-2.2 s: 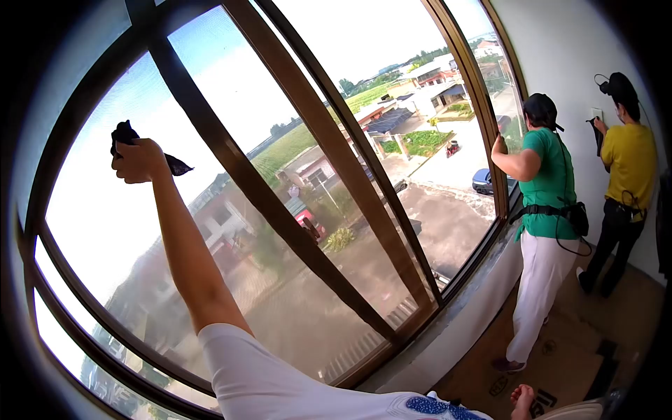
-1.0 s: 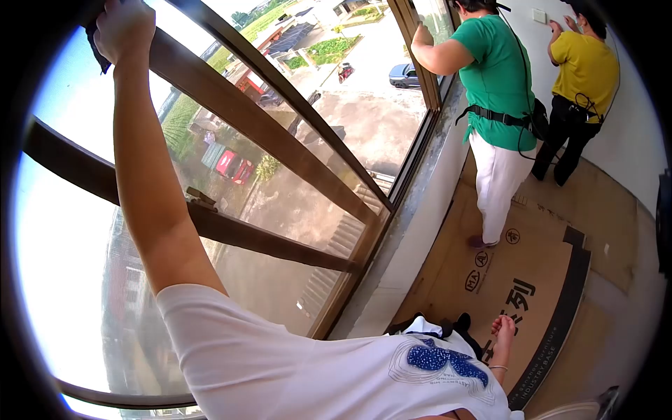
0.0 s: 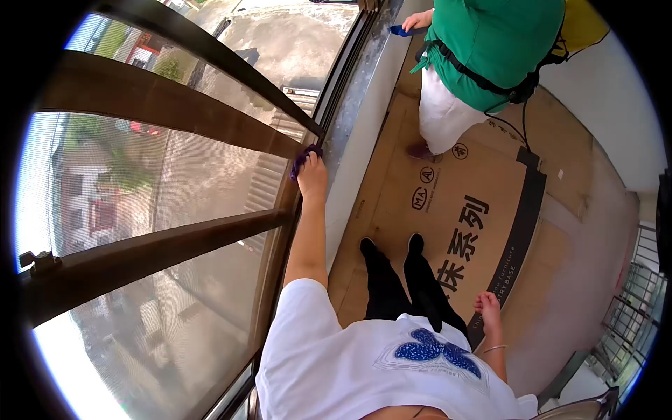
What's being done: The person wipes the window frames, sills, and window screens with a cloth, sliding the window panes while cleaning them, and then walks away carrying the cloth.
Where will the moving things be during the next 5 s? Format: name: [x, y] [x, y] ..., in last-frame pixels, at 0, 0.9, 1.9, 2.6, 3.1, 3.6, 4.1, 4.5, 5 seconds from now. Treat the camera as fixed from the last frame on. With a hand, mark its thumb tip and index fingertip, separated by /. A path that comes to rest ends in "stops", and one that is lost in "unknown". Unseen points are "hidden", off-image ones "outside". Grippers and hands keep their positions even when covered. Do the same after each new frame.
dark purple cloth: [304, 160] [328, 178] [284, 341] [287, 328] [298, 293] [316, 234] [328, 202] [307, 275] [294, 347]
left hand: [318, 164]/[316, 158] [328, 192]/[322, 178] [282, 346]/[276, 346] [282, 332]/[281, 333] [291, 297]/[291, 297] [310, 240]/[308, 242] [336, 214]/[331, 199] [312, 290]/[306, 276] [300, 355]/[291, 350]
right hand: [483, 294]/[479, 296] [475, 298]/[472, 299] [428, 278]/[427, 278] [412, 303]/[412, 302] [437, 294]/[436, 294] [461, 293]/[460, 294] [464, 294]/[463, 294] [453, 294]/[452, 294] [428, 313]/[428, 312]

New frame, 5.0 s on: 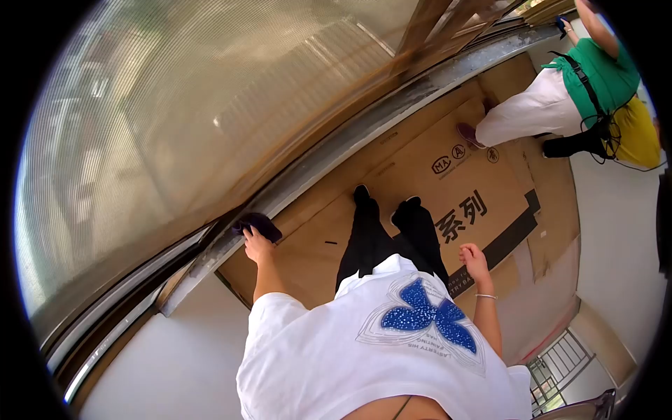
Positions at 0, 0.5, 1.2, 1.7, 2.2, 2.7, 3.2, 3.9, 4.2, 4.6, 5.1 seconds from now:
dark purple cloth: [259, 226] [266, 295] [235, 248] [227, 240] [215, 271] [202, 251] [206, 245] [224, 255] [222, 255] [222, 253] [244, 260]
left hand: [261, 240]/[251, 228] [254, 296]/[252, 293] [232, 252]/[225, 243] [221, 249]/[220, 235] [208, 271]/[206, 266] [209, 255]/[204, 252] [215, 246]/[208, 246] [209, 250]/[200, 247] [207, 251]/[197, 246] [203, 251]/[197, 243] [227, 250]/[225, 242]
right hand: [464, 249]/[461, 249] [450, 267]/[447, 265] [428, 325]/[426, 324] [367, 320]/[367, 318] [359, 322]/[359, 321] [362, 321]/[361, 319] [362, 324]/[361, 323] [357, 322]/[357, 320] stops

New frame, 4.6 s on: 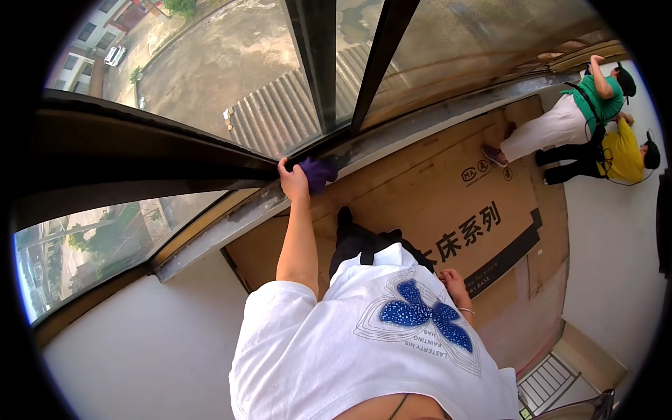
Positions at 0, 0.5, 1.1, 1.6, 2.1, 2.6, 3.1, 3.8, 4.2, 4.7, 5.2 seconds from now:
dark purple cloth: [317, 174] [342, 189] [319, 180] [322, 179] [349, 107] [354, 88] [376, 118] [360, 104] [349, 140] [415, 216] [410, 171]
left hand: [294, 166]/[284, 158] [327, 172]/[322, 165] [298, 164]/[284, 159] [312, 166]/[313, 159] [330, 119]/[332, 106] [336, 105]/[343, 96] [345, 106]/[337, 95] [370, 106]/[382, 100] [354, 150]/[360, 140] [405, 213]/[409, 196] [367, 92]/[367, 64]
right hand: [444, 271]/[441, 272] [445, 267]/[442, 268] [443, 271]/[440, 272] [443, 267]/[440, 268] [440, 271]/[438, 272] [440, 264]/[438, 265] [443, 270]/[440, 272] [440, 271]/[436, 274] [443, 277]/[440, 280] [428, 204]/[414, 198] [420, 152]/[410, 155]

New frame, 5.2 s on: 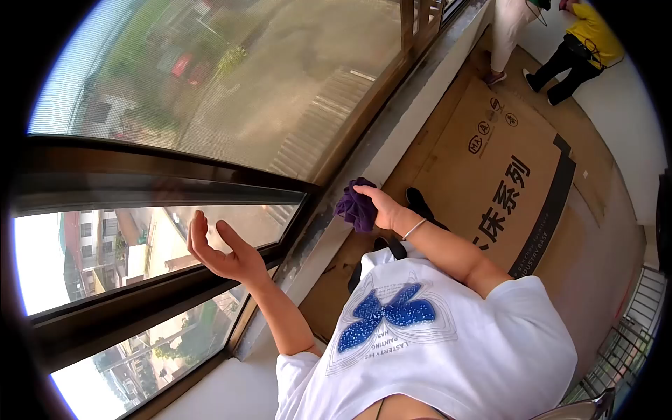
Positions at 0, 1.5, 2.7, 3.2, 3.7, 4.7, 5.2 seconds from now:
dark purple cloth: [357, 206] hidden hidden hidden hidden hidden [55, 138]
left hand: [217, 223]/[199, 215] [185, 150]/[142, 170] [182, 160]/[146, 175] [176, 134]/[139, 150] [159, 125]/[124, 142] [159, 127]/[132, 138] [166, 136]/[135, 150]

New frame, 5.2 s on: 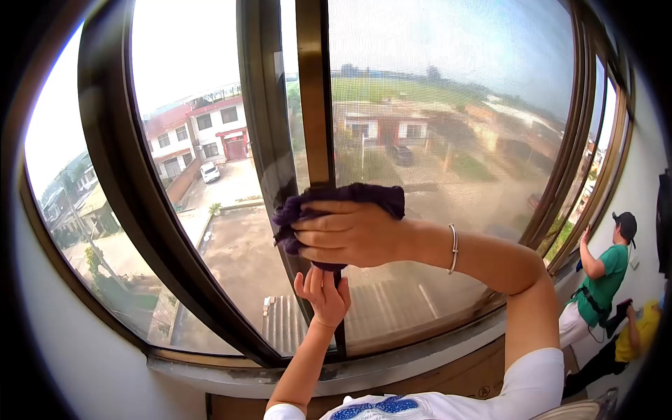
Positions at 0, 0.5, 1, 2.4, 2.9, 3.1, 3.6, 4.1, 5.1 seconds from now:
dark purple cloth: [331, 215] [331, 292] [332, 334] [158, 255] [224, 329] [280, 366] [463, 382] [531, 378] [562, 253]
left hand: [344, 279]/[326, 264] [336, 297]/[320, 283] [258, 339]/[231, 327] [217, 377]/[196, 365] [225, 376]/[205, 364] [237, 381]/[221, 368] [415, 370]/[419, 364] [495, 334]/[496, 333] [538, 241]/[539, 233]
right hand: [324, 250]/[308, 248] [314, 38]/[280, 24] [334, 348]/[320, 346] [181, 253]/[147, 254] [232, 336]/[214, 332] [285, 372]/[275, 367] [476, 379]/[470, 375] [543, 374]/[536, 371] [562, 253]/[564, 246]

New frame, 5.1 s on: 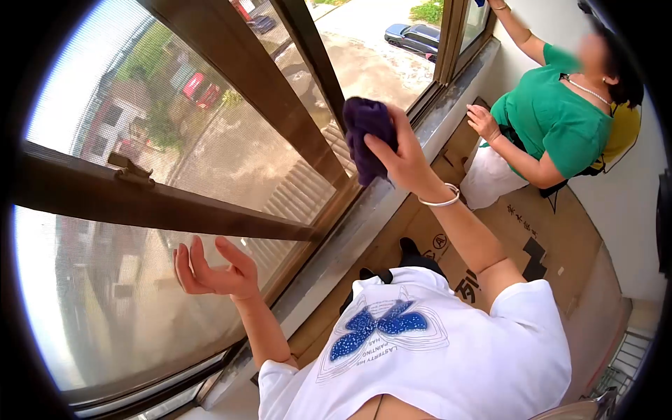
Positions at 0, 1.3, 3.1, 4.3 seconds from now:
dark purple cloth: [369, 136] [351, 123] outside hidden
left hand: [215, 237]/[193, 236] [198, 174]/[166, 174] [186, 196]/[151, 206] [186, 213]/[159, 214]
right hand: [368, 140]/[373, 111] [354, 127]/[353, 111] unknown

